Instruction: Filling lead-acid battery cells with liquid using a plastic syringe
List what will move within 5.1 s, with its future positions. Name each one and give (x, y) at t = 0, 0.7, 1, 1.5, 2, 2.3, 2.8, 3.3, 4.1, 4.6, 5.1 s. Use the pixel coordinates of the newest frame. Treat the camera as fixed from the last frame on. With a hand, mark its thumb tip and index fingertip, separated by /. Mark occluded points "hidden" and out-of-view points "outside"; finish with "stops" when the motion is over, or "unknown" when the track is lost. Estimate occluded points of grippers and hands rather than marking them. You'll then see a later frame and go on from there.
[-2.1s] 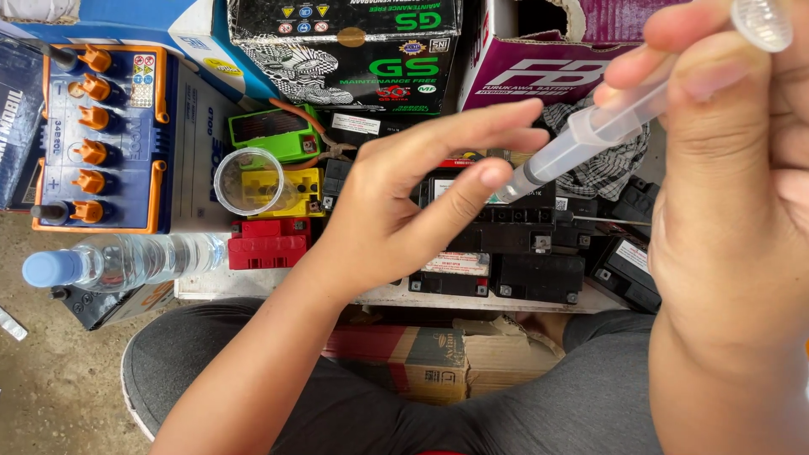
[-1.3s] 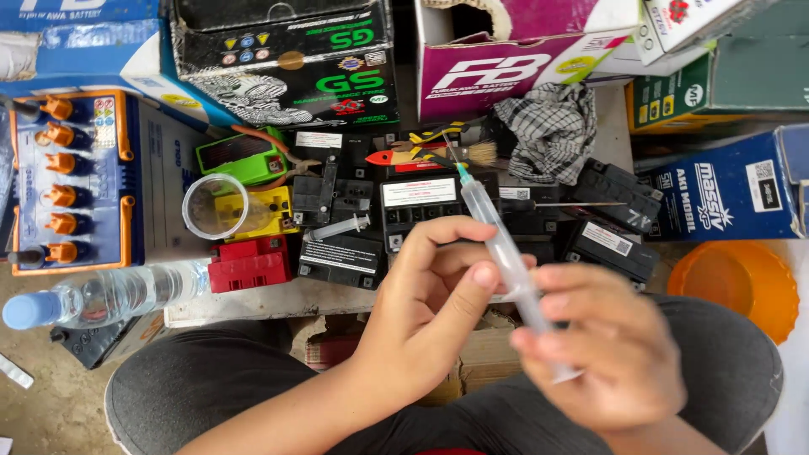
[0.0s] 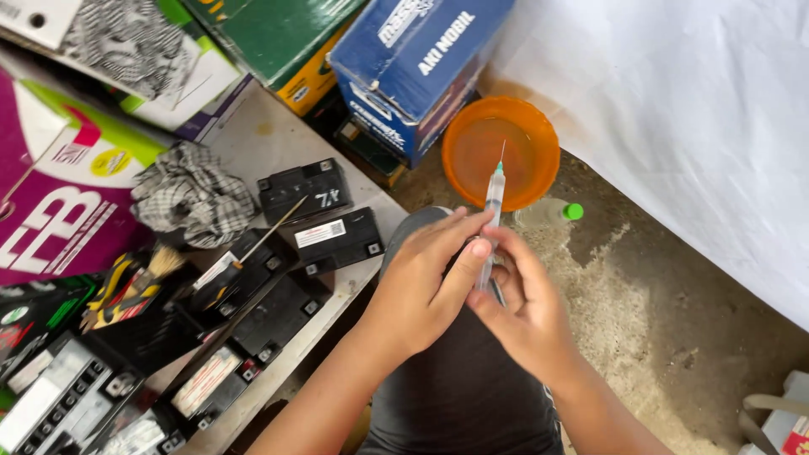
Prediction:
large clear plastic syringe with green-hub needle: (490, 221) (496, 196) (489, 197) (488, 198) (489, 197) (489, 196) (488, 196) (488, 197) (487, 197) (493, 194) (507, 206)
left hand: (478, 248)/(492, 214) (494, 211)/(479, 197) (492, 212)/(476, 211) (491, 213)/(475, 215) (491, 214)/(476, 211) (489, 214)/(475, 209) (489, 214)/(474, 208) (490, 213)/(476, 207) (491, 214)/(475, 207) (489, 212)/(474, 206) (485, 181)/(487, 170)
right hand: (471, 296)/(486, 231) (481, 221)/(487, 188) (477, 225)/(482, 193) (475, 224)/(479, 194) (475, 224)/(477, 193) (475, 223)/(477, 194) (475, 223)/(476, 195) (473, 222)/(473, 196) (473, 219)/(472, 198) (473, 218)/(472, 198) (485, 256)/(482, 232)

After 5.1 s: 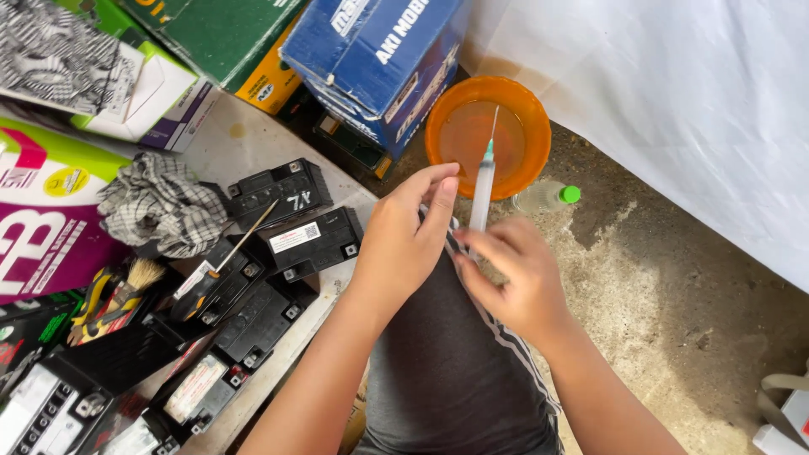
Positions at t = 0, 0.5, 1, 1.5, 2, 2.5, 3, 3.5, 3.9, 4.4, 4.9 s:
large clear plastic syringe with green-hub needle: (482, 202) (315, 354) outside outside outside outside outside outside outside (185, 448) outside
left hand: (448, 180)/(455, 165) (276, 312)/(282, 291) outside/(108, 435) outside outside outside outside outside outside outside outside
right hand: (461, 255)/(454, 232) (339, 397)/(322, 395) outside outside outside outside outside outside outside (218, 454)/outside outside

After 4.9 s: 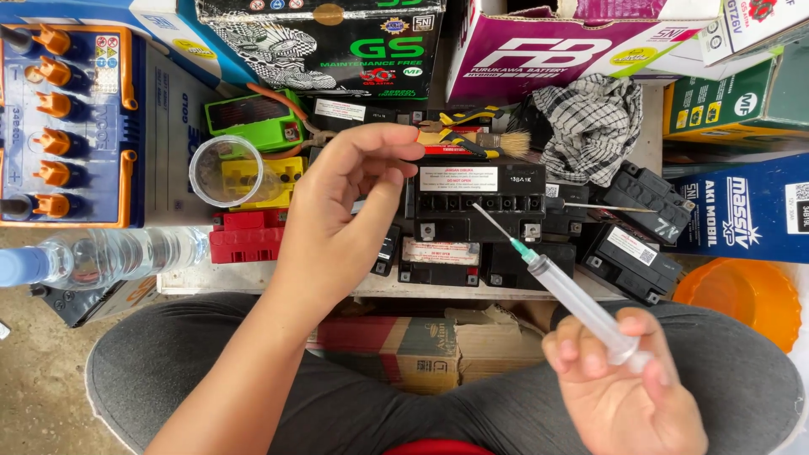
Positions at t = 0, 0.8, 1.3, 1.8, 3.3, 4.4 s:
large clear plastic syringe with green-hub needle: (579, 303) (576, 108) (530, 75) (517, 85) (458, 120) (470, 101)
left hand: (392, 172)/(411, 139) (487, 134)/(508, 76) (496, 141)/(523, 80) (487, 143)/(515, 88) (467, 164)/(495, 113) (480, 144)/(492, 115)
right hand: (651, 375)/(625, 335) (659, 41)/(639, 54) (579, 16)/outside (547, 32)/(529, 14) (469, 97)/(456, 71) (476, 48)/(469, 27)

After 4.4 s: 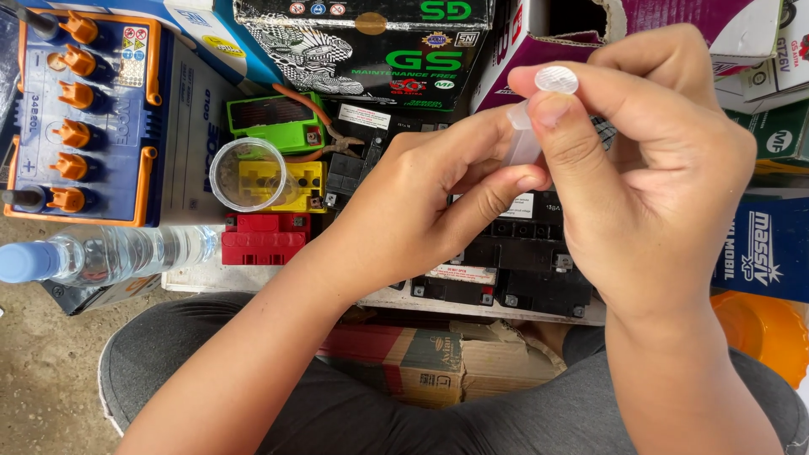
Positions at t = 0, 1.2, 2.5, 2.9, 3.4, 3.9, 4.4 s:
large clear plastic syringe with green-hub needle: (526, 136) (537, 165) (527, 165) (535, 161) (542, 161) (546, 163) (552, 160)
left hand: (533, 182)/(546, 151) (546, 211)/(574, 155) (533, 207)/(545, 172) (536, 208)/(549, 170) (539, 209)/(554, 174) (542, 211)/(559, 170) (541, 213)/(557, 178)
right hand: (545, 86)/(532, 59) (552, 133)/(558, 116) (539, 127)/(532, 108) (560, 105)/(559, 98) (578, 98)/(573, 86) (586, 96)/(577, 81) (600, 85)/(590, 68)

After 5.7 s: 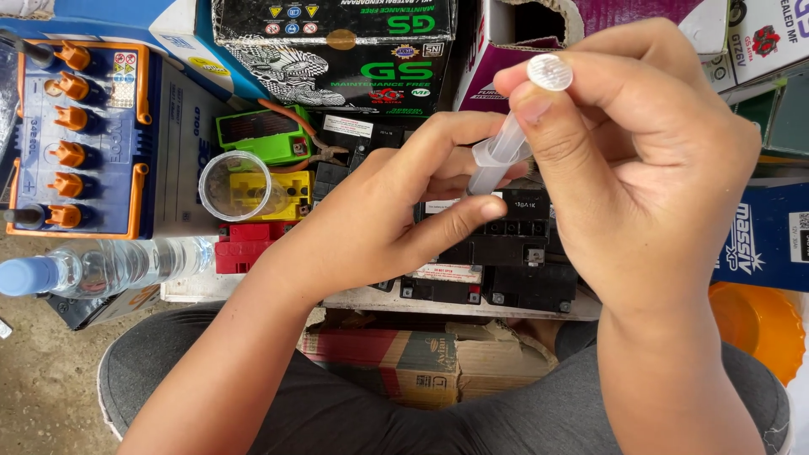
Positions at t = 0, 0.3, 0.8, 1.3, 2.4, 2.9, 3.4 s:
large clear plastic syringe with green-hub needle: (498, 154) (497, 162) (498, 164) (495, 162) (510, 154) (515, 152) (516, 148)
left hand: (493, 211)/(507, 132) (475, 158)/(510, 144) (481, 169)/(523, 143) (479, 168)/(518, 150) (489, 174)/(532, 149) (492, 173)/(535, 152) (490, 175)/(536, 158)
right hand: (528, 80)/(518, 65) (522, 87)/(514, 74) (519, 100)/(516, 77) (518, 90)/(512, 81) (539, 66)/(529, 57) (550, 64)/(531, 59) (558, 58)/(533, 49)

